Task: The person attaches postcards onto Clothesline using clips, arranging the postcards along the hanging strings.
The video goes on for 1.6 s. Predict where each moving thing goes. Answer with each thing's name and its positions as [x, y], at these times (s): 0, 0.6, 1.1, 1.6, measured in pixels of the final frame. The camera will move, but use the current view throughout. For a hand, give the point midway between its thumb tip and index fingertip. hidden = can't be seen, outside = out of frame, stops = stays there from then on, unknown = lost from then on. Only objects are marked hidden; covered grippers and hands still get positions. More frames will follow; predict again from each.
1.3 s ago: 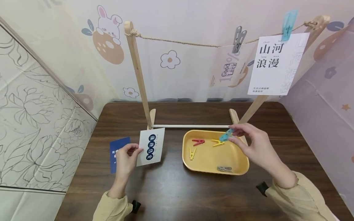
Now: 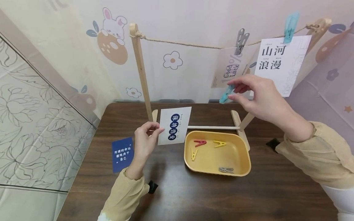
white postcard with blue circles: [174, 126] [179, 116] [186, 108] [189, 100]
light blue clothespin: [227, 94] [226, 75] [221, 66] [216, 58]
left hand: [167, 128] [172, 118] [178, 110] [181, 103]
right hand: [235, 90] [233, 71] [229, 61] [223, 51]

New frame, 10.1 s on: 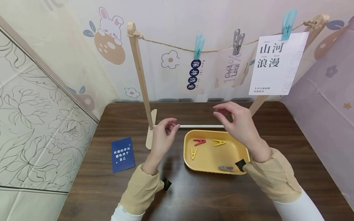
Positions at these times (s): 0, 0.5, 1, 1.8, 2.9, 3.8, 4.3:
gray clothespin: [226, 168] [226, 168] [226, 168] [226, 168] [223, 168] [219, 161] [221, 161]
left hand: [183, 123] [189, 135] [191, 143] [191, 146] stops
right hand: [222, 112] [223, 125] [223, 137] [224, 158] [226, 167] [221, 163] [230, 163]

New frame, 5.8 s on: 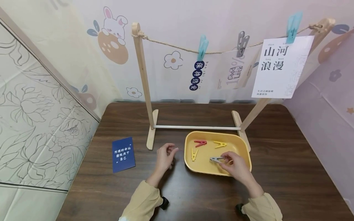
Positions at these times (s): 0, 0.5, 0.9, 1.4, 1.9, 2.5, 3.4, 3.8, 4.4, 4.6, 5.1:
dark blue postcard: [123, 155] [123, 155] [123, 155] [123, 153] [123, 153] [124, 154] [125, 156] [123, 157] [122, 155] [122, 153] [124, 147]
gray clothespin: [217, 160] [219, 159] [220, 160] [219, 160] [219, 160] [219, 161] [219, 161] [218, 160] [220, 155] [222, 152] [222, 144]
left hand: [181, 148] [162, 148] [146, 150] [131, 150] [125, 154] [124, 155] [122, 157] [119, 158] [116, 154] [116, 151] [119, 147]
right hand: [227, 161] [228, 161] [228, 162] [227, 163] [227, 163] [228, 163] [227, 163] [227, 163] [229, 158] [231, 154] [230, 146]

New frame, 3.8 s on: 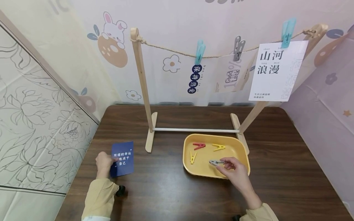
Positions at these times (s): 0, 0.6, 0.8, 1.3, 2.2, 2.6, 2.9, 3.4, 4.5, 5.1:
dark blue postcard: [122, 159] [121, 157] [120, 155] [123, 149] [139, 141] [143, 139] [145, 134] [144, 125] [151, 112] [154, 104]
gray clothespin: [217, 163] [218, 158] [220, 154] [220, 146] [210, 130] [204, 123] [199, 114] [197, 99] [189, 69] [180, 60]
left hand: [118, 160] [115, 156] [114, 154] [118, 150] [133, 144] [136, 142] [137, 138] [136, 128] [142, 115] [145, 106]
right hand: [225, 165] [227, 160] [229, 156] [228, 148] [219, 130] [212, 123] [205, 114] [203, 97] [194, 66] [185, 56]

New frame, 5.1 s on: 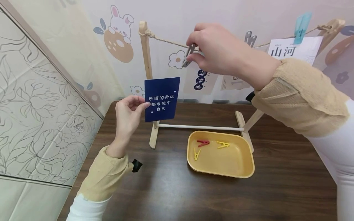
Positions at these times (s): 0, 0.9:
dark blue postcard: [161, 99] [166, 88]
gray clothespin: [189, 56] [183, 39]
left hand: [152, 102] [156, 91]
right hand: [194, 52] [187, 33]

